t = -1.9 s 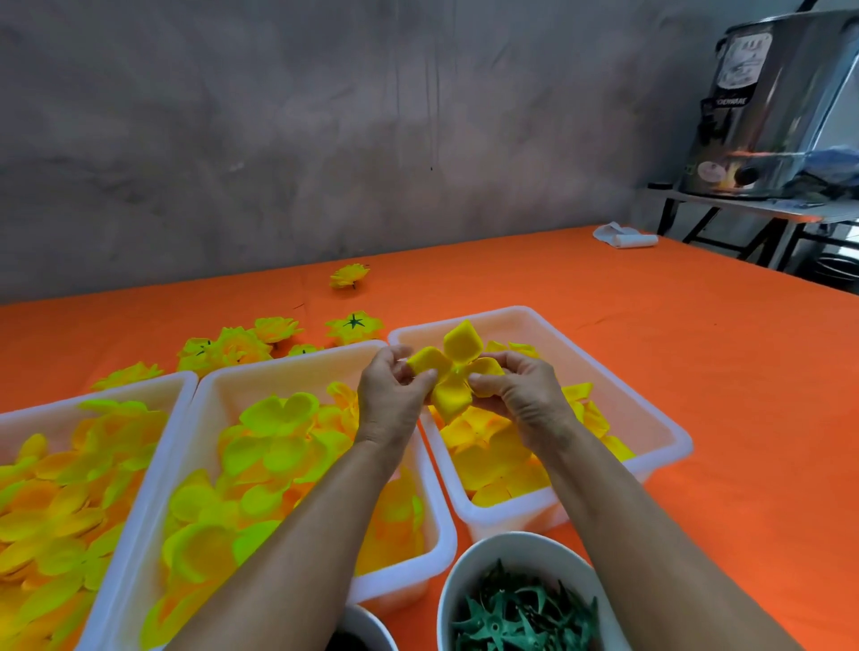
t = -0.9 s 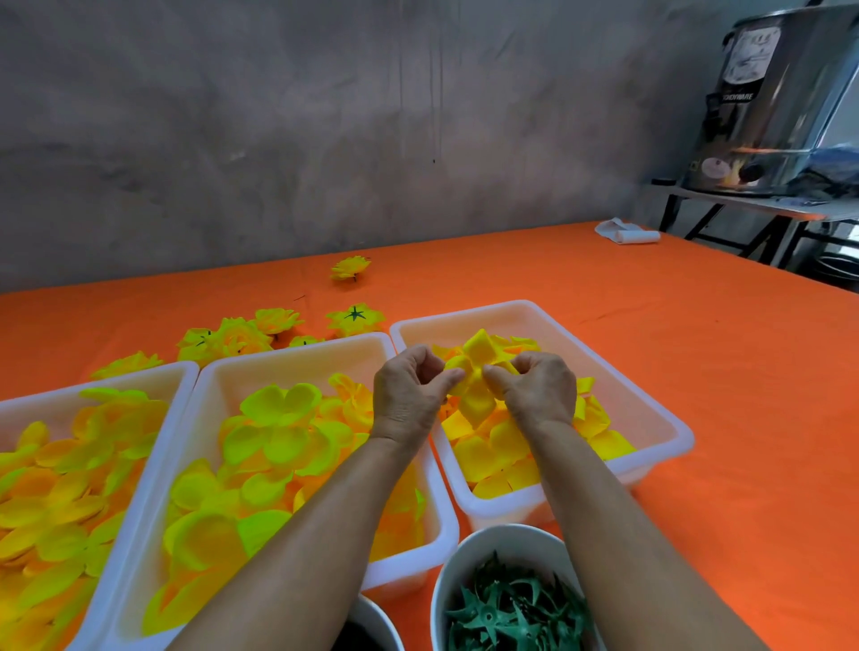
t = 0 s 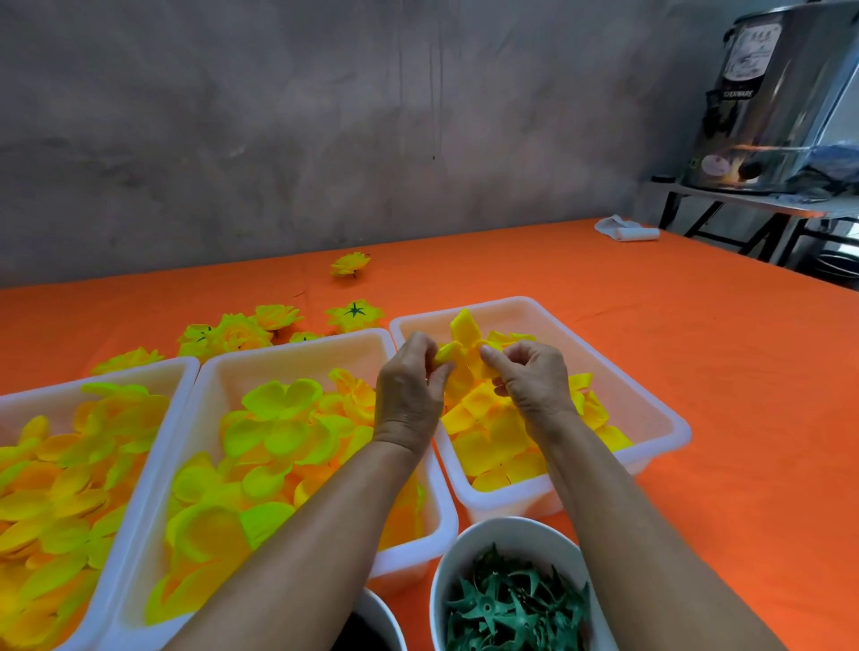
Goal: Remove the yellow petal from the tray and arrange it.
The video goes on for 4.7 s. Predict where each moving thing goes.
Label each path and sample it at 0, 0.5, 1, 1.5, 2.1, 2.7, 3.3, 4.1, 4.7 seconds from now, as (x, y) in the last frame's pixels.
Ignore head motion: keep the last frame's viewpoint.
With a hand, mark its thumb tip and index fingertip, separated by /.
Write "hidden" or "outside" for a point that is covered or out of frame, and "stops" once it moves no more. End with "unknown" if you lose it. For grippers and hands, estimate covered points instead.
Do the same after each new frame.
yellow fabric petal stack: (466, 349) (473, 349) (441, 340) (451, 341) (452, 353) (459, 358) (458, 353) (432, 347) (413, 349)
yellow four-lobed petal: hidden hidden hidden hidden hidden hidden hidden (500, 334) (530, 335)
left hand: (451, 361)/(435, 354) (484, 389)/(466, 361) (443, 364)/(444, 349) (446, 373)/(454, 359) (453, 351)/(450, 348) (446, 362)/(443, 345) (443, 362)/(428, 335) (436, 353)/(428, 349) (415, 360)/(412, 350)
right hand: (479, 347)/(496, 368) (480, 333)/(485, 354) (449, 376)/(452, 356) (436, 365)/(451, 348) (449, 371)/(454, 379) (466, 355)/(471, 359) (490, 345)/(495, 342) (516, 349)/(509, 347) (530, 340)/(543, 353)

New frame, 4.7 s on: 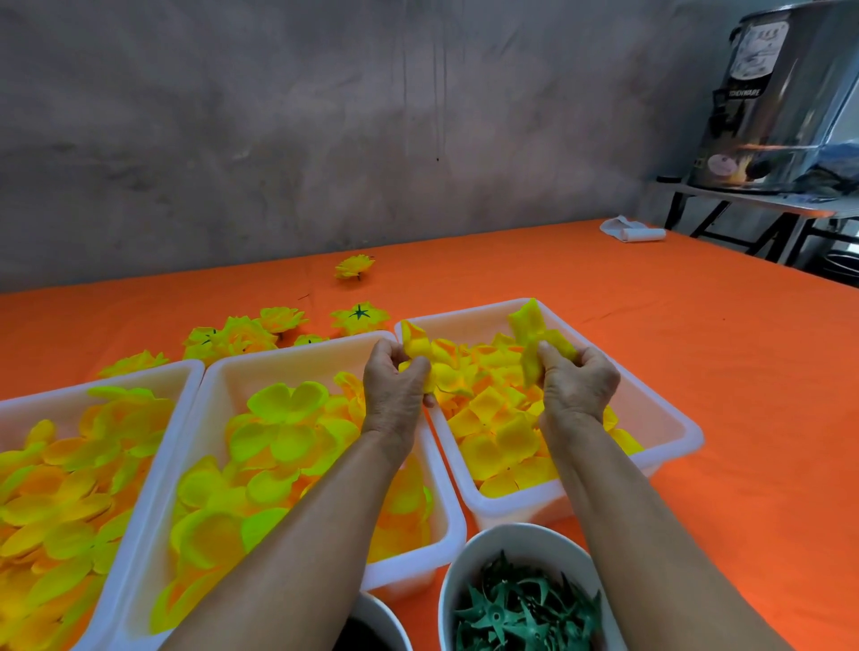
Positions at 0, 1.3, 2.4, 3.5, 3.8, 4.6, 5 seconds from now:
yellow fabric petal stack: (419, 352) (430, 351) (428, 348) (443, 342) (452, 341) (444, 363) (442, 357)
yellow four-lobed petal: (538, 338) (469, 351) (464, 412) (464, 412) (464, 412) hidden hidden
left hand: (421, 363)/(418, 353) (444, 350)/(448, 367) (426, 359)/(425, 326) (437, 358)/(430, 350) (433, 349)/(432, 349) (430, 347)/(447, 371) (429, 345)/(445, 360)
right hand: (537, 343)/(550, 356) (462, 365)/(471, 374) (492, 361)/(494, 357) (462, 368)/(473, 369) (454, 377)/(463, 372) (456, 366)/(460, 373) (452, 358)/(448, 352)

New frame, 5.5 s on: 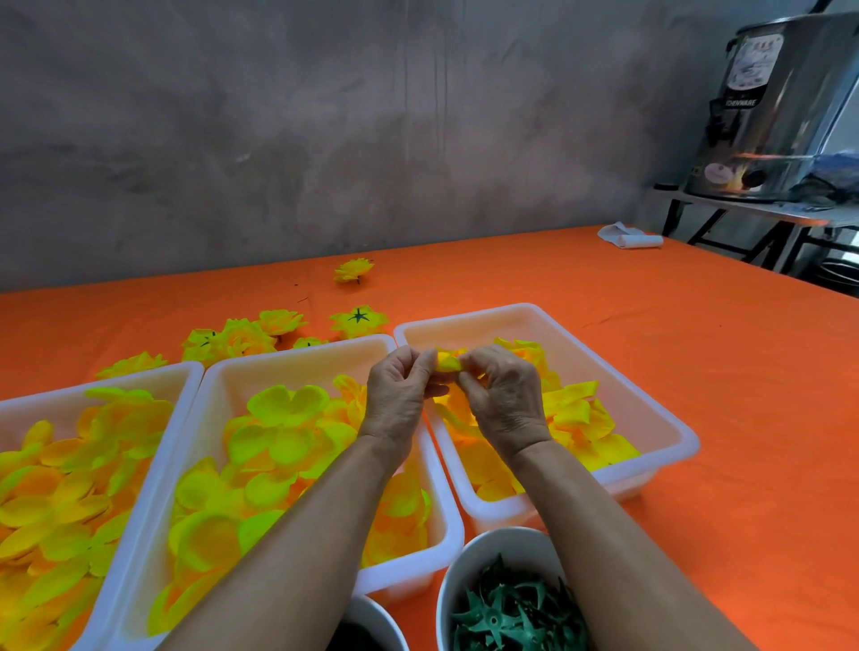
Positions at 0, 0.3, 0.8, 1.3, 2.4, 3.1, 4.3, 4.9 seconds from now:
yellow fabric petal stack: (448, 362) (445, 358) (451, 357) (457, 369) (545, 331) (483, 340) (525, 353) (549, 338)
yellow four-lobed petal: hidden hidden hidden hidden (438, 352) (475, 404) hidden hidden
yellow four-lobed petal: hidden hidden hidden hidden hidden hidden (452, 359) (483, 376)
left hand: (434, 350)/(444, 364) (430, 347)/(443, 363) (445, 353)/(449, 356) (451, 366)/(454, 368) (428, 352)/(432, 353) (483, 376)/(474, 361) (442, 361)/(443, 356) (462, 373)/(463, 367)
right hand: (459, 370)/(460, 366) (441, 362)/(450, 361) (453, 354)/(458, 364) (455, 365)/(468, 380) (570, 343)/(576, 348) (508, 345)/(518, 353) (545, 345)/(536, 363) (566, 340)/(559, 343)

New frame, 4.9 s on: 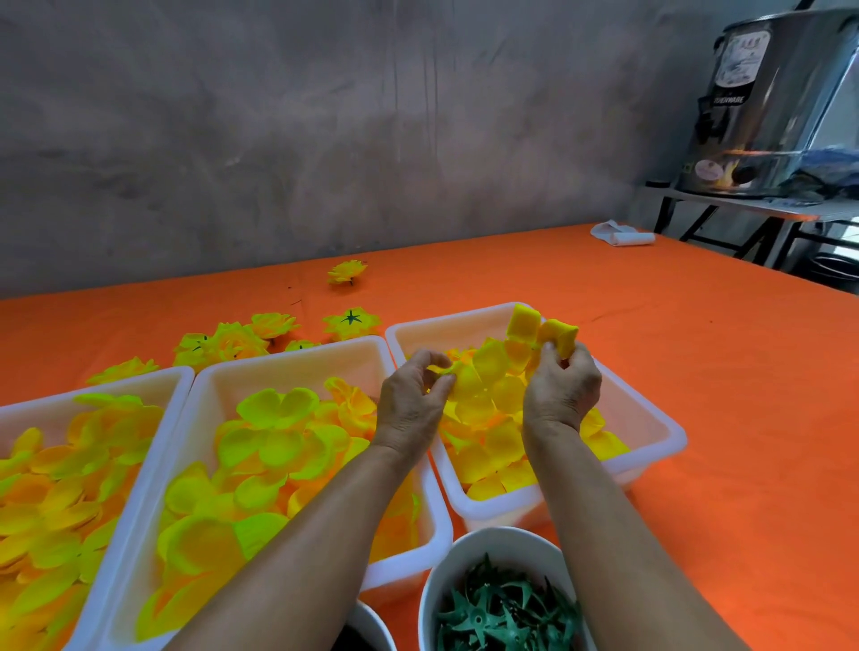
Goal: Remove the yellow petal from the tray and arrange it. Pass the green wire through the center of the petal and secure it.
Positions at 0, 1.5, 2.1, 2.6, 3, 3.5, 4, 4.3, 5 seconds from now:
yellow fabric petal stack: (538, 337) (508, 391) hidden hidden hidden hidden hidden hidden hidden
yellow four-lobed petal: (472, 376) (471, 395) hidden hidden hidden hidden hidden hidden hidden
left hand: (452, 373)/(452, 367) (450, 416)/(459, 381) (453, 422)/(455, 393) (379, 412)/(387, 378) (317, 433)/(328, 389) (229, 475)/(241, 424) (151, 508)/(170, 485) (110, 552)/(134, 532) outside
right hand: (555, 339)/(548, 342) (536, 407)/(541, 383) (532, 425)/(540, 412) (505, 451)/(501, 437) (500, 449)/(495, 438) (428, 438)/(425, 432) (312, 536)/(308, 507) (302, 534)/(298, 520) outside

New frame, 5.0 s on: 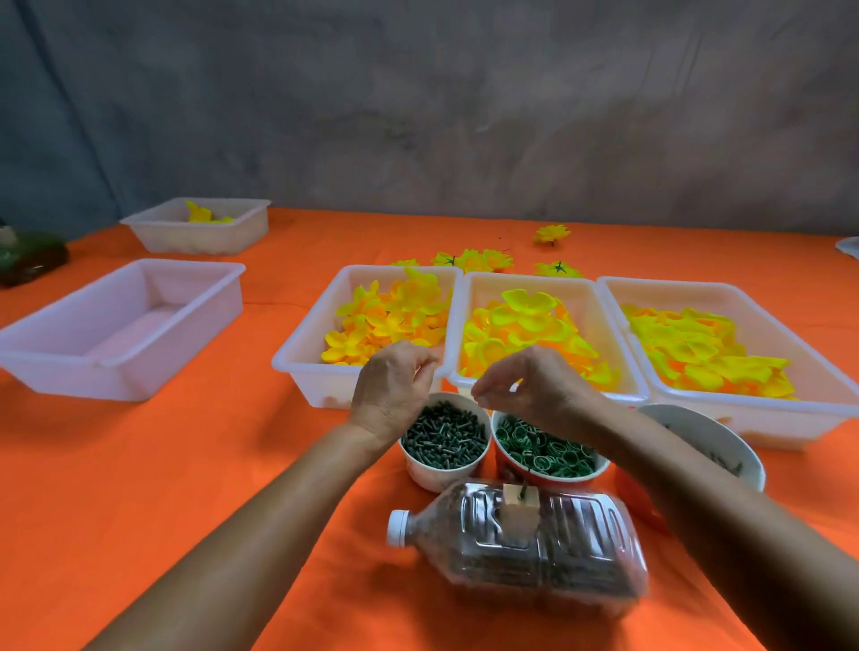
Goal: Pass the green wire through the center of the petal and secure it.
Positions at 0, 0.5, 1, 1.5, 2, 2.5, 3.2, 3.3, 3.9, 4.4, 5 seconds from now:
small dark green plastic tube: hidden hidden hidden (454, 402) (481, 387) (505, 388) (537, 436) (538, 444) (549, 443) (554, 425) (541, 423)
left hand: (430, 359)/(433, 357) (417, 394)/(419, 392) (430, 404)/(429, 399) (444, 403)/(453, 394) (484, 399)/(492, 395) (514, 396)/(510, 396) (524, 447)/(528, 440) (524, 463)/(522, 454) (541, 449)/(548, 436) (543, 434)/(544, 425) (547, 435)/(545, 437)
right hand: (478, 394)/(470, 392) (470, 414)/(464, 413) (470, 406)/(470, 410) (463, 400)/(454, 400) (482, 394)/(481, 392) (505, 390)/(505, 387) (548, 438)/(541, 436) (551, 446)/(543, 440) (562, 444)/(548, 435) (575, 426)/(551, 404) (557, 430)/(537, 408)

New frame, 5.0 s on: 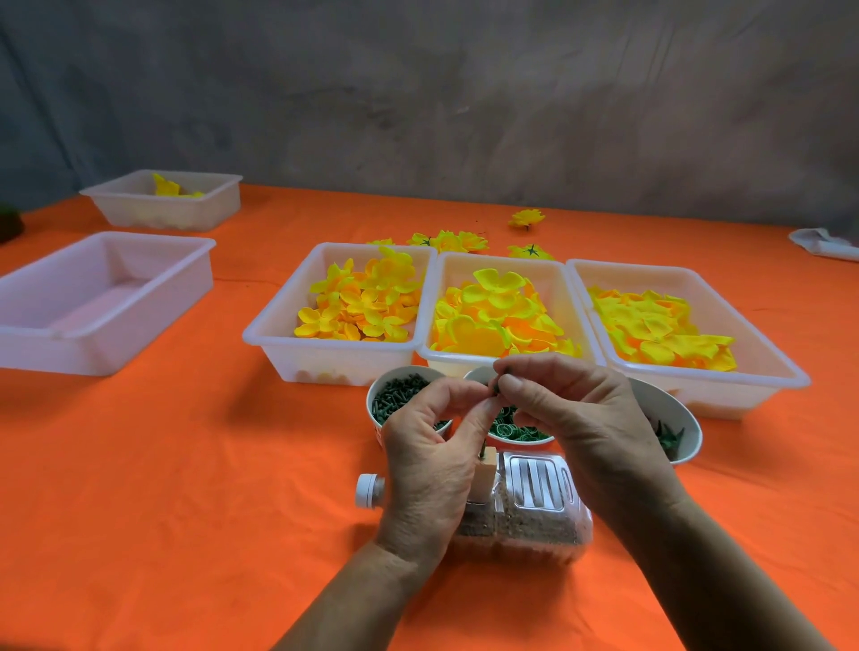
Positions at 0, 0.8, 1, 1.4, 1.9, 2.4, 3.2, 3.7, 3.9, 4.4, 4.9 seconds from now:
small dark green plastic tube: (497, 384) (490, 388) (490, 402) (486, 430) (482, 437) (483, 443) stops
small yellow flower petal: hidden hidden hidden hidden hidden hidden hidden hidden hidden (386, 307) (397, 266)
left hand: (503, 396)/(501, 398) (507, 401)/(499, 402) (495, 417)/(492, 405) (499, 434)/(493, 427) (485, 442)/(485, 433) (480, 441)/(481, 437) (364, 316)/(373, 320) (369, 336)/(371, 328) (390, 342)/(378, 339) (382, 319)/(366, 328) (394, 278)/(395, 271)
right hand: (508, 388)/(493, 369) (488, 392)/(481, 377) (487, 399)/(482, 381) (486, 434)/(484, 432) (480, 438)/(475, 438) (481, 441)/(484, 443) (474, 425)/(475, 432) (483, 436)/(483, 436) (485, 427)/(485, 429) (483, 412)/(483, 421) (490, 370)/(484, 382)

